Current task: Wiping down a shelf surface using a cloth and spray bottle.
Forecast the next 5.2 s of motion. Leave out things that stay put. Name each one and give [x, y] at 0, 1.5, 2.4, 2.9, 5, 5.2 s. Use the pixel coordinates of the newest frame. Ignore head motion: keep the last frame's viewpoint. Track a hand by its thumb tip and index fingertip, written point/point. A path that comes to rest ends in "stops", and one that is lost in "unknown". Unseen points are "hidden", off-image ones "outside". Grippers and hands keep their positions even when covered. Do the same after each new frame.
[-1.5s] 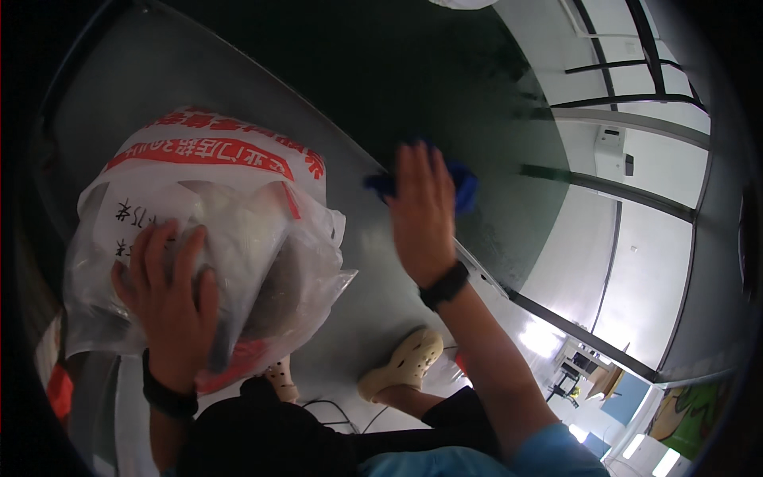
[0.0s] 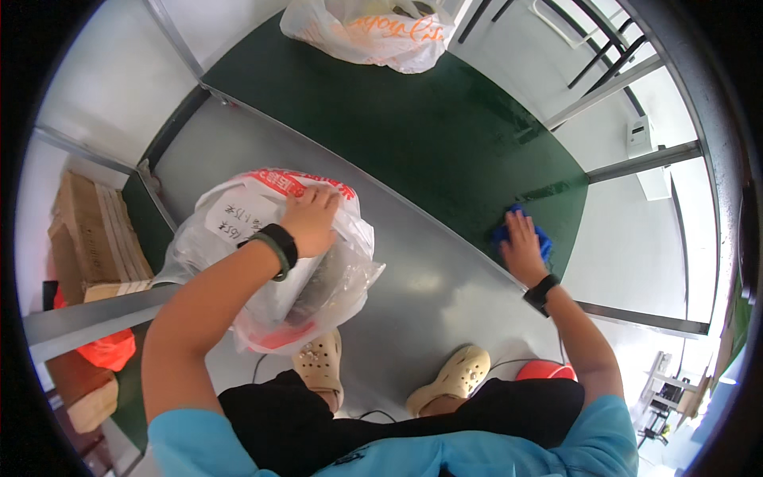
blue cloth: [527, 236] [488, 211] [436, 259] [458, 235] [420, 207] [437, 210]
left hand: [332, 232]/[334, 197] [350, 199]/[352, 193] [418, 234]/[426, 232] [408, 266]/[423, 253] [352, 163]/[368, 146] [345, 149]/[357, 133]
right hand: [504, 245]/[510, 215] [506, 221]/[491, 187] [471, 247]/[443, 231] [492, 245]/[488, 204] [513, 257]/[513, 241] [532, 254]/[534, 243]

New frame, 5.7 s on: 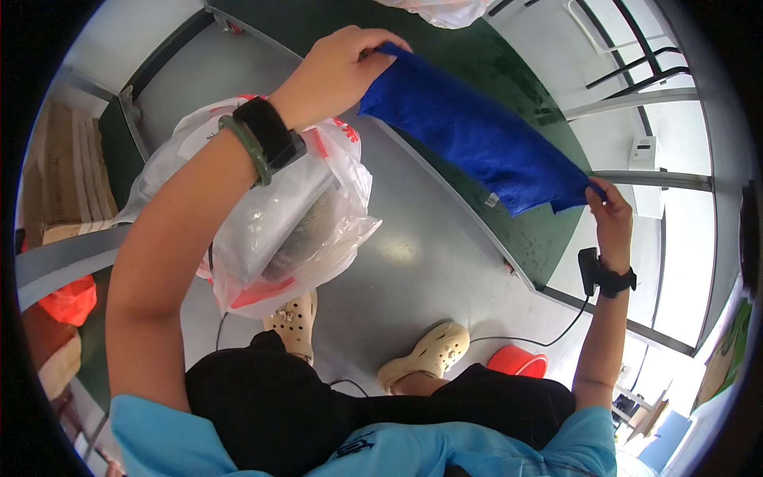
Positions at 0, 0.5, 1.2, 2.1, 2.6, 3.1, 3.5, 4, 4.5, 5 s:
blue cloth: [471, 137] [468, 155] [469, 160] [473, 163] [502, 179] [521, 153] [511, 147] [526, 144] [517, 141] [528, 148]
left hand: [387, 56]/[405, 49] [388, 129]/[406, 125] [414, 118]/[406, 104] [416, 132]/[416, 116] [443, 121]/[448, 99] [457, 94]/[469, 81] [455, 65]/[473, 46] [463, 77]/[482, 59] [470, 70]/[475, 58] [474, 70]/[490, 51]
right hand: [588, 191]/[587, 179] [547, 222]/[540, 205] [532, 197]/[535, 195] [542, 214]/[542, 206] [595, 196]/[589, 184] [601, 207]/[612, 187] [622, 207]/[622, 188] [611, 214]/[621, 194] [611, 217]/[614, 205] [626, 227]/[626, 217]

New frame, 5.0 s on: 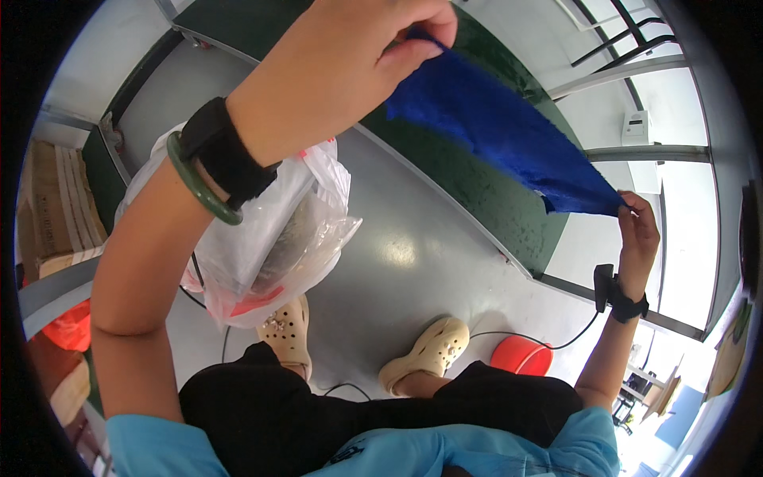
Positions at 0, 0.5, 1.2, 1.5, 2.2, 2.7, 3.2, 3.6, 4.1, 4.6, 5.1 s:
blue cloth: [501, 129] [468, 134] [467, 130] [424, 111] [424, 111] [424, 111] [424, 111] [424, 111] [424, 111] [429, 114] [505, 185]
left hand: [427, 50]/[442, 27] [400, 75]/[418, 58] [361, 100]/[376, 81] [352, 101]/[363, 80] [356, 110]/[363, 85] [356, 110]/[363, 87] [360, 112]/[364, 87] [362, 117]/[365, 87] [359, 115]/[362, 87] [322, 77]/[307, 67] [324, 88]/[310, 75]
right hand: [623, 206]/[622, 196] [546, 157]/[548, 160] [543, 132]/[542, 134] [508, 93]/[509, 92] [467, 119]/[467, 98] [449, 1]/outside [438, 11]/[442, 6] outside outside [408, 144]/[424, 112] [492, 211]/[505, 186]

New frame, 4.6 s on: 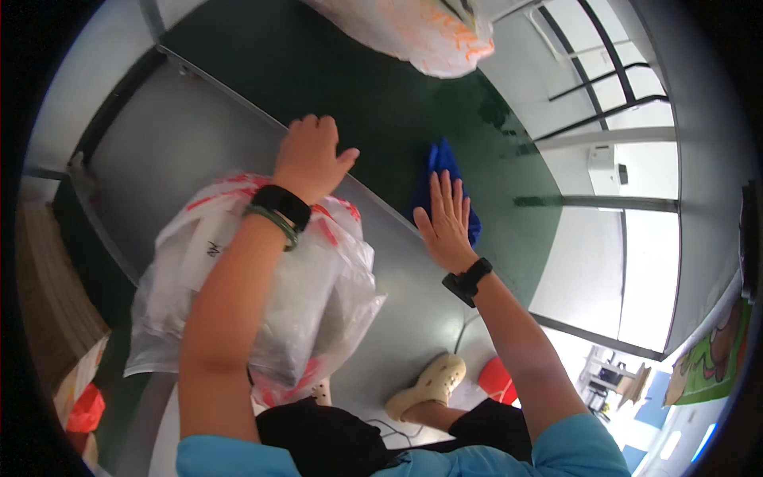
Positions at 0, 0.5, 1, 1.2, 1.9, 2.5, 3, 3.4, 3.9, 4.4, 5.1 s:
blue cloth: [448, 191] [498, 242] [537, 276] [519, 234] [459, 113] [473, 93] [318, 87] [305, 118] [257, 95] [226, 59] [443, 111]
left hand: [345, 145]/[330, 132] [344, 155]/[329, 137] [337, 156]/[324, 140] [340, 156]/[328, 139] [346, 170]/[334, 145] [349, 170]/[335, 145] [361, 184]/[351, 166] [388, 212]/[383, 211] [364, 174]/[360, 160] [305, 136]/[294, 111] [306, 148]/[297, 114]
right hand: [423, 215]/[437, 181] [484, 263]/[497, 241] [528, 276]/[538, 268] [509, 252]/[518, 232] [458, 147]/[456, 116] [468, 112]/[464, 91] [321, 113]/[305, 77] [326, 142]/[292, 114] [293, 119]/[254, 98] [250, 84]/[230, 58] [440, 115]/[445, 85]

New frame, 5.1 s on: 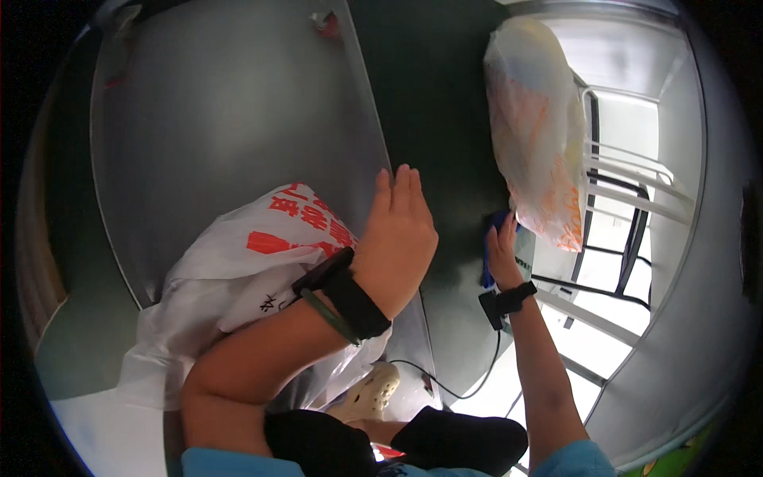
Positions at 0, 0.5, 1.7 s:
blue cloth: [495, 238] [511, 254] [512, 282]
right hand: [487, 235]/[508, 213] [503, 247]/[519, 227] [492, 292]/[509, 276]

